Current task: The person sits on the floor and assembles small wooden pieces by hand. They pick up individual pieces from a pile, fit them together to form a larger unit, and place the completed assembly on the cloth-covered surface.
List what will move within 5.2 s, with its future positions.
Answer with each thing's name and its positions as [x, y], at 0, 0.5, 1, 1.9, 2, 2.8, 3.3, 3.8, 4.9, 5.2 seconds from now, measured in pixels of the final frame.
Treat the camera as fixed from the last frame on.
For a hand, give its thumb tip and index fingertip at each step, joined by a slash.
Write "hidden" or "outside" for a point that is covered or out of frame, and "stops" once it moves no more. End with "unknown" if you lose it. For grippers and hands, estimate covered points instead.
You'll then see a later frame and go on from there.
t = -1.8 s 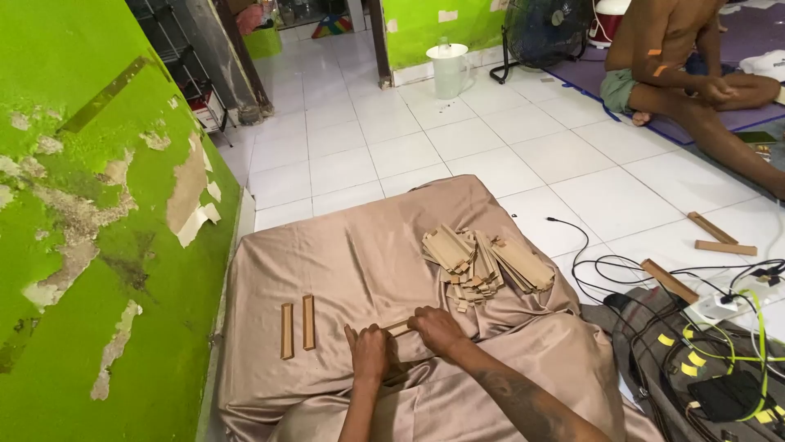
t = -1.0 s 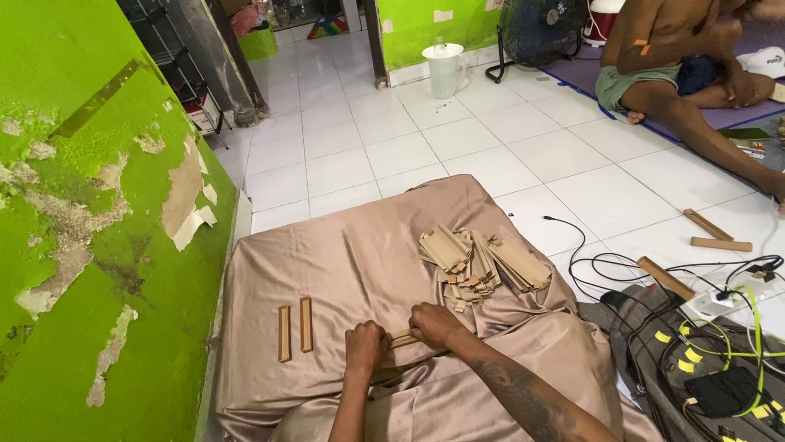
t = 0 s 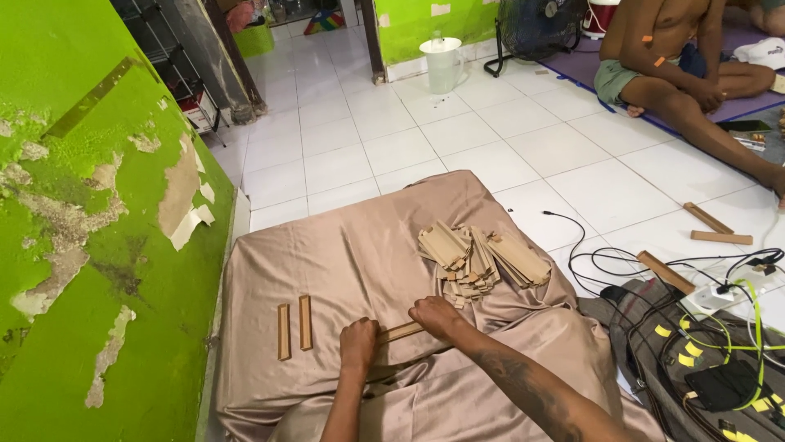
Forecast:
left hand: [367, 334]/[373, 336] [376, 351]/[379, 347] [375, 348]/[382, 338] [387, 344]/[388, 335] [387, 347]/[389, 333] [384, 335]/[381, 334] stops
right hand: [430, 315]/[422, 317] [441, 321]/[426, 320] [438, 332]/[438, 332] [413, 332]/[416, 331] [414, 329]/[415, 327] [424, 323]/[429, 320] [424, 324]/[420, 318] stops

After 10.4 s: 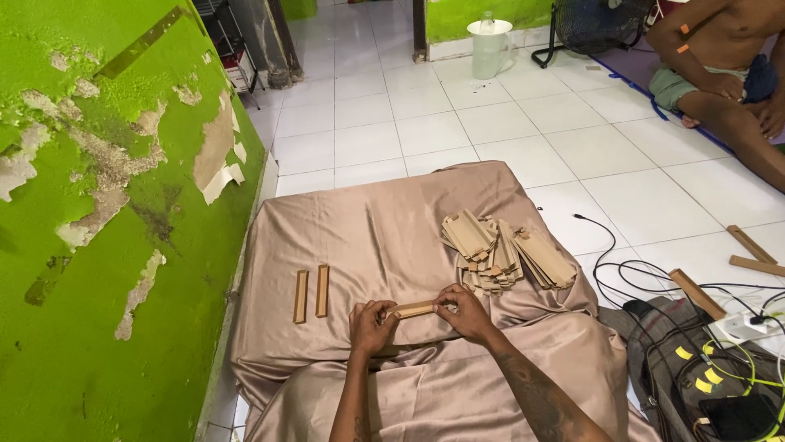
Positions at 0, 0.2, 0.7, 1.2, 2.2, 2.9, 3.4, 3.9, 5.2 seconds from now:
foldable brown cardboard tray: [416, 309] [416, 309] [416, 308] [416, 309] [411, 317] [422, 334] [428, 334] stops
left hand: [397, 315]/[395, 306] [398, 316]/[395, 307] [398, 315]/[395, 306] [398, 315]/[394, 305] [398, 318]/[392, 325] [416, 313]/[407, 301] [421, 310]/[416, 304] [424, 308]/[416, 304] [419, 301]/[418, 297]
right hand: [435, 309]/[434, 307] [435, 309]/[434, 307] [435, 309]/[434, 307] [435, 308]/[433, 306] [429, 301]/[429, 295] [423, 304]/[417, 303] [423, 306]/[422, 298] [428, 303]/[422, 300] [429, 296]/[422, 291]

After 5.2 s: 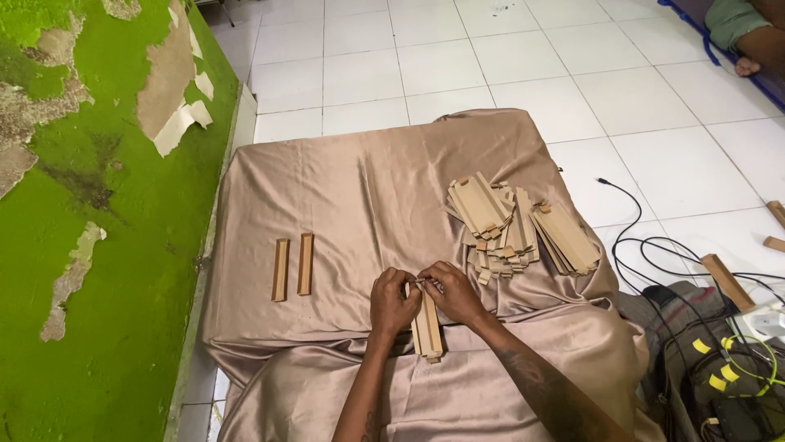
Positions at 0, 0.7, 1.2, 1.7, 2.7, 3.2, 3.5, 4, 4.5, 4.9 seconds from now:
foldable brown cardboard tray: [426, 323] [425, 321] [424, 321] [425, 323] [424, 322] [415, 286] [413, 281] [417, 287] stops
left hand: [414, 288]/[414, 283] [414, 289]/[413, 284] [414, 289]/[413, 285] [414, 290]/[413, 286] [412, 295]/[414, 285] [404, 259]/[406, 251] [402, 257]/[399, 245] [401, 259]/[407, 254] [412, 276]/[413, 264] [409, 279]/[408, 273]
right hand: [426, 284]/[418, 278] [425, 284]/[417, 277] [425, 285]/[417, 278] [425, 285]/[418, 280] [426, 286]/[418, 279] [416, 266]/[415, 248] [420, 256]/[420, 245] [424, 271]/[415, 261] [422, 281]/[418, 275] [424, 320]/[422, 299]

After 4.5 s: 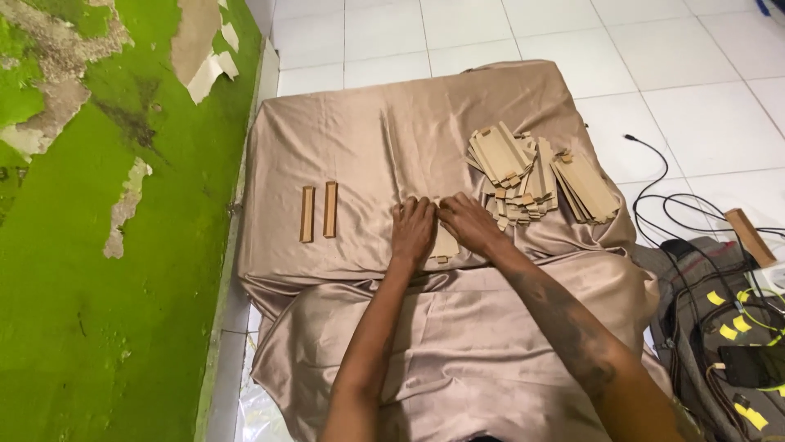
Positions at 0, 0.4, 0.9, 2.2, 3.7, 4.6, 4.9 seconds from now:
left hand: [433, 220]/[434, 209] [430, 222]/[430, 217] [429, 225]/[429, 205] [431, 261]/[427, 206] stops
right hand: [443, 224]/[438, 220] [444, 257]/[442, 239] [439, 258]/[445, 254] [449, 255]/[440, 221] [450, 254]/[444, 198] [451, 254]/[442, 197] [449, 254]/[440, 205]

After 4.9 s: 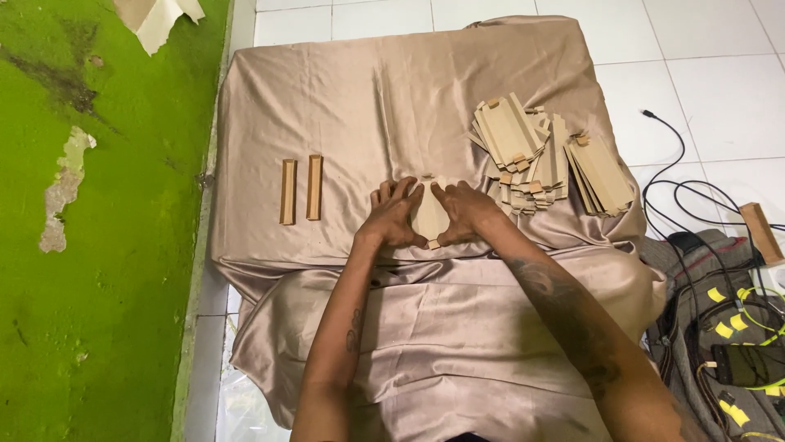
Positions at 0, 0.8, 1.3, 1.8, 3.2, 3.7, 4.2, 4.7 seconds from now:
foldable brown cardboard tray: [429, 211] [429, 207] [430, 205] [433, 201] [430, 206] [429, 206] [425, 206] [425, 195]
left hand: [426, 251]/[423, 190] [429, 222]/[418, 185] [416, 203]/[407, 183] [401, 192]/[406, 191] [401, 214]/[408, 202] [408, 220]/[409, 201] [412, 210]/[404, 206] [406, 206]/[403, 202]
right hand: [447, 246]/[438, 189] [436, 215]/[445, 173] [437, 224]/[450, 201] [460, 187]/[448, 186] [457, 205]/[448, 197] [453, 229]/[458, 209] [444, 212]/[446, 204] [442, 217]/[437, 198]

